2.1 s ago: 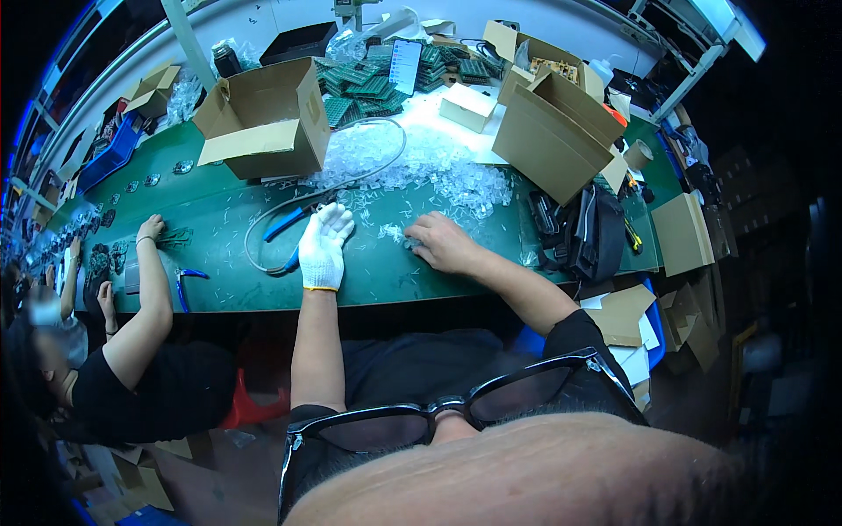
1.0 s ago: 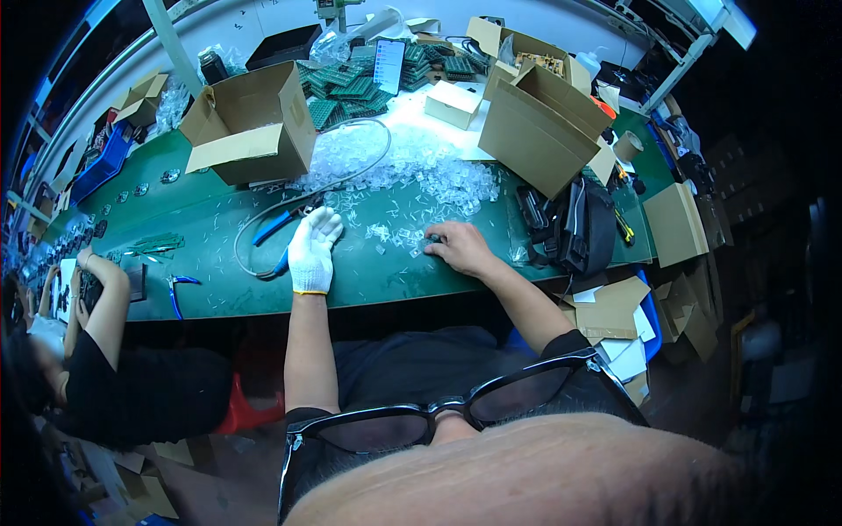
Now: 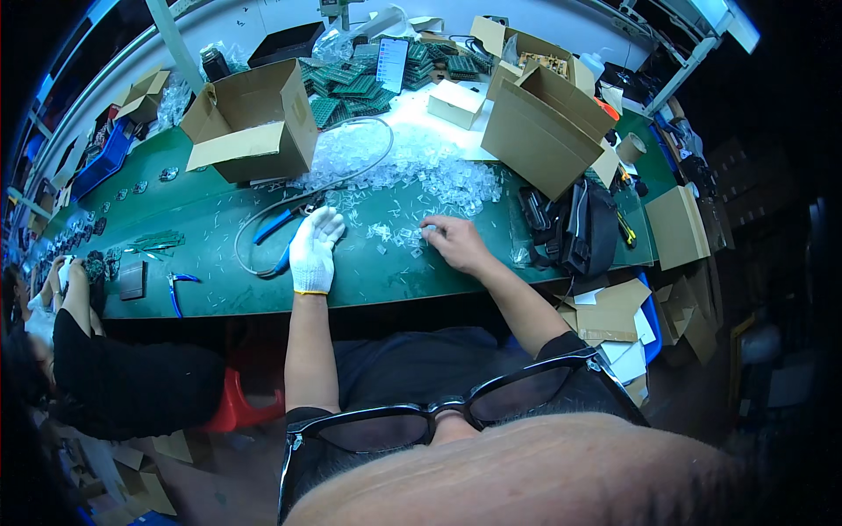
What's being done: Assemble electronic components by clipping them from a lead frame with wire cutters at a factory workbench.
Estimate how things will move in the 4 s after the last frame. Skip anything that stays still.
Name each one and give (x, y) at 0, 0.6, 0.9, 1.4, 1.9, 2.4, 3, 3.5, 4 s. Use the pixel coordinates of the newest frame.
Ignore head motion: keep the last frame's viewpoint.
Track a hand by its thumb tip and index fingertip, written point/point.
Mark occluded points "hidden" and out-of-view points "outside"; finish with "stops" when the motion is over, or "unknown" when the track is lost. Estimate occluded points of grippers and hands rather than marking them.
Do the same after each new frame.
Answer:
handful of clear plastic pieces: (409, 239) (409, 239) (409, 239) (410, 254) (419, 282) (426, 308) stops
left hand: (305, 217)/(324, 209) (383, 249)/(377, 226) (389, 262)/(394, 250) (402, 270)/(404, 240) (419, 308)/(419, 274) (428, 310)/(424, 277) (431, 287)/(424, 243) (431, 317)/(428, 276) (442, 320)/(442, 283)
right hand: (426, 237)/(427, 226) (424, 245)/(427, 239) (425, 240)/(428, 231) (424, 327)/(419, 328) (404, 293)/(390, 301) (415, 281)/(392, 286) (424, 282)/(400, 287) stops

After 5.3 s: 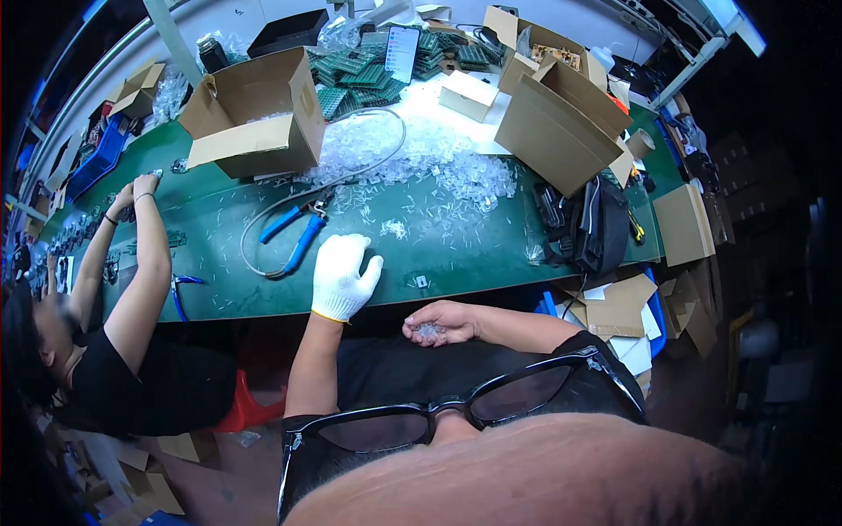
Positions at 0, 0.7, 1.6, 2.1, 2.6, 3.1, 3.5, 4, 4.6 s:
blue-handled wire cutters: (299, 229) (299, 229) (299, 229) (299, 229) (299, 229) (304, 223) (323, 231) (388, 123) (405, 89)
handful of clear plastic pieces: (428, 330) (427, 321) (440, 316) (248, 73) hidden hidden hidden hidden hidden
left hand: (377, 259)/(368, 243) (422, 284)/(414, 282) (359, 256)/(351, 246) (360, 259)/(351, 252) (337, 247)/(306, 214) (312, 237)/(286, 214) (315, 256)/(305, 242) (381, 127)/(370, 118) (398, 84)/(393, 85)
right hand: (407, 320)/(411, 335) (412, 303)/(408, 315) (420, 296)/(421, 314) (226, 74)/(243, 77) (269, 98)/(270, 64) (458, 144)/(456, 136) (451, 164)/(450, 158) stops

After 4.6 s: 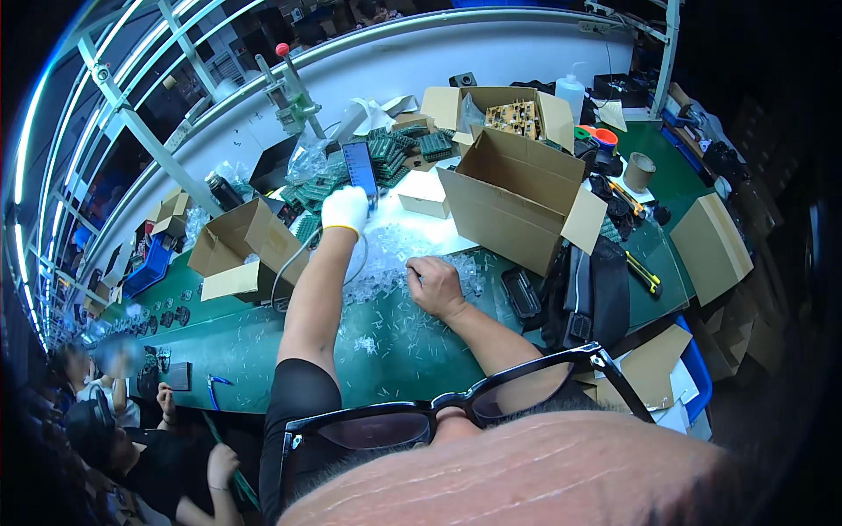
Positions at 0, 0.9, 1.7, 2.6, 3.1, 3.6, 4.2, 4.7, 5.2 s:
blue-handled wire cutters: (364, 204) (331, 270) (322, 341) (324, 337) (353, 335) (359, 343) (317, 337) (320, 336) (334, 336)
small clear plastic piece: hidden hidden (410, 281) (391, 278) (382, 304) (379, 307) (372, 345) hidden hidden
left hand: (356, 201)/(354, 201) (345, 287)/(330, 255) (325, 355)/(351, 326) (326, 354)/(350, 327) (370, 360)/(371, 334) (371, 366)/(373, 347) (321, 349)/(339, 327) (327, 351)/(346, 327) (349, 354)/(358, 333)
right hand: (411, 271)/(410, 266) (422, 259)/(418, 255) (425, 289)/(415, 283) (390, 288)/(386, 278) (387, 302)/(387, 292) (383, 309)/(384, 301) (380, 352)/(374, 343) (411, 288)/(412, 280) (411, 278)/(406, 270)

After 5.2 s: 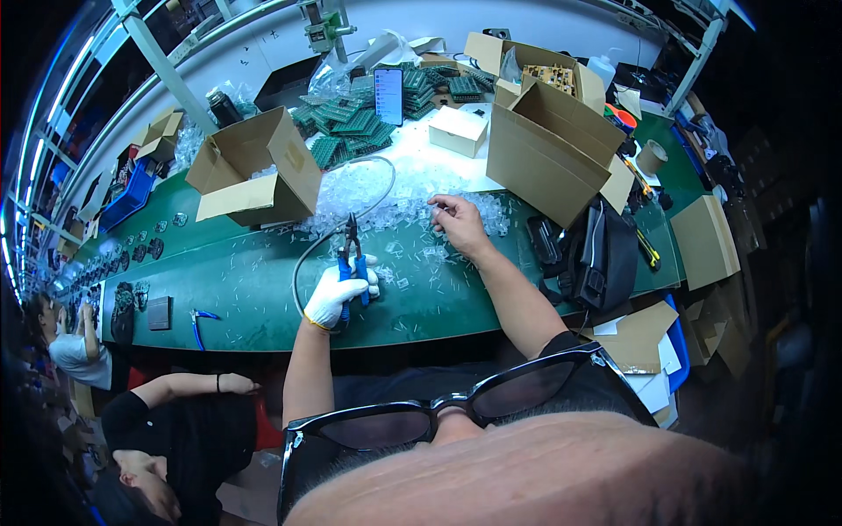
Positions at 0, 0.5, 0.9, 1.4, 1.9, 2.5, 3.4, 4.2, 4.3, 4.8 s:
blue-handled wire cutters: (351, 263) (380, 263) (378, 265) (381, 265) (380, 269) (365, 269) (335, 262) (368, 267) (366, 268) (353, 270)
small clear plastic piece: (432, 210) (412, 217) (411, 224) (413, 224) (411, 228) (411, 239) (392, 241) (392, 228) (390, 229) (395, 237)
left hand: (366, 283)/(372, 262) (394, 286)/(382, 277) (391, 289)/(385, 282) (392, 289)/(384, 280) (393, 289)/(383, 280) (379, 288)/(377, 280) (343, 275)/(360, 255) (383, 288)/(372, 283) (381, 290)/(375, 281) (369, 282)/(370, 278)
right hand: (432, 211)/(427, 203) (422, 220)/(418, 205) (416, 229)/(416, 204) (418, 230)/(413, 205) (415, 231)/(415, 203) (414, 243)/(412, 218) (391, 242)/(386, 228) (396, 221)/(394, 223) (394, 223)/(393, 224) (392, 239)/(394, 238)

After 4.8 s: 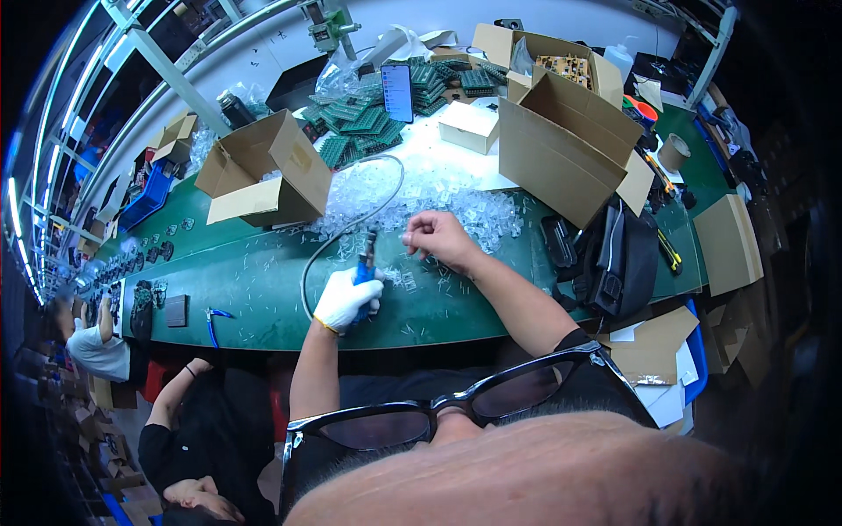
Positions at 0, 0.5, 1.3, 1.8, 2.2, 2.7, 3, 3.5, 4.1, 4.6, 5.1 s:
blue-handled wire cutters: (364, 271) (353, 267) (376, 273) (379, 275) (362, 269) (361, 271) (360, 272) (364, 270) (380, 276) stops
small clear plastic piece: hidden hidden hidden hidden hidden hidden hidden (440, 218) (410, 237) (407, 238) (408, 245)
left hand: (380, 283)/(382, 278) (364, 279)/(373, 269) (387, 292)/(390, 283) (391, 296)/(390, 289) (377, 286)/(382, 281) (373, 285)/(381, 277) (371, 285)/(381, 277) (374, 282)/(382, 276) (392, 296)/(395, 284) stops
right hand: (403, 239)/(406, 238) (442, 235)/(440, 222) (416, 233)/(413, 207) (411, 239)/(410, 202) (413, 248)/(408, 217) (446, 245)/(440, 231) (463, 251)/(448, 239) (443, 224)/(436, 212) (413, 238)/(416, 229) (409, 242)/(414, 233) (411, 249)/(416, 238)

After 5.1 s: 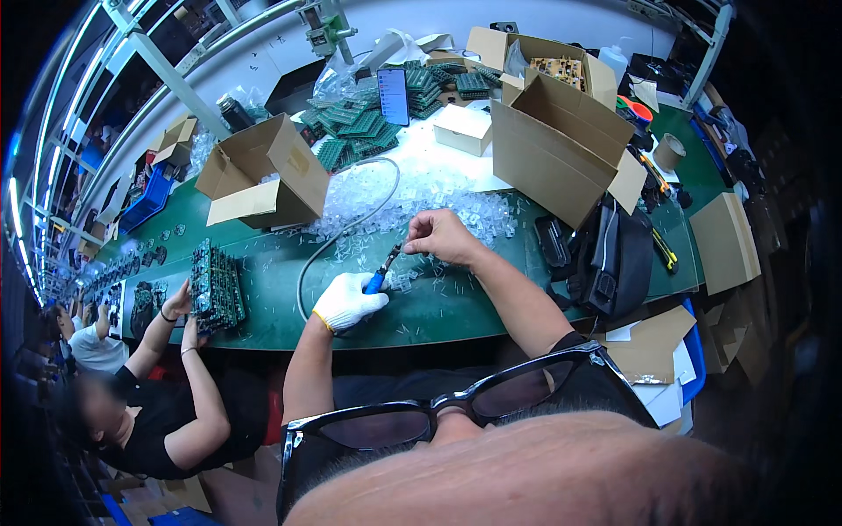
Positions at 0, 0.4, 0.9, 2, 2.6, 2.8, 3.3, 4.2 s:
blue-handled wire cutters: (376, 280) (369, 278) (377, 283) (380, 284) (365, 280) (358, 279) (360, 279) (374, 278)
small clear plastic piece: (403, 246) (405, 244) (403, 246) (403, 248) (406, 263) (404, 277) hidden hidden
small clear plastic piece: hidden hidden hidden hidden hidden hidden (447, 249) (408, 228)
left hand: (387, 299)/(384, 290) (380, 297)/(384, 289) (388, 302)/(385, 292) (391, 304)/(379, 304) (377, 298)/(381, 290) (370, 294)/(377, 288) (371, 295)/(379, 288) (387, 295)/(389, 288)
right hand: (406, 250)/(411, 240) (407, 250)/(412, 240) (406, 249)/(412, 239) (406, 252)/(412, 241) (409, 265)/(410, 254) (409, 277)/(406, 264) (453, 253)/(442, 240) (413, 230)/(408, 219)

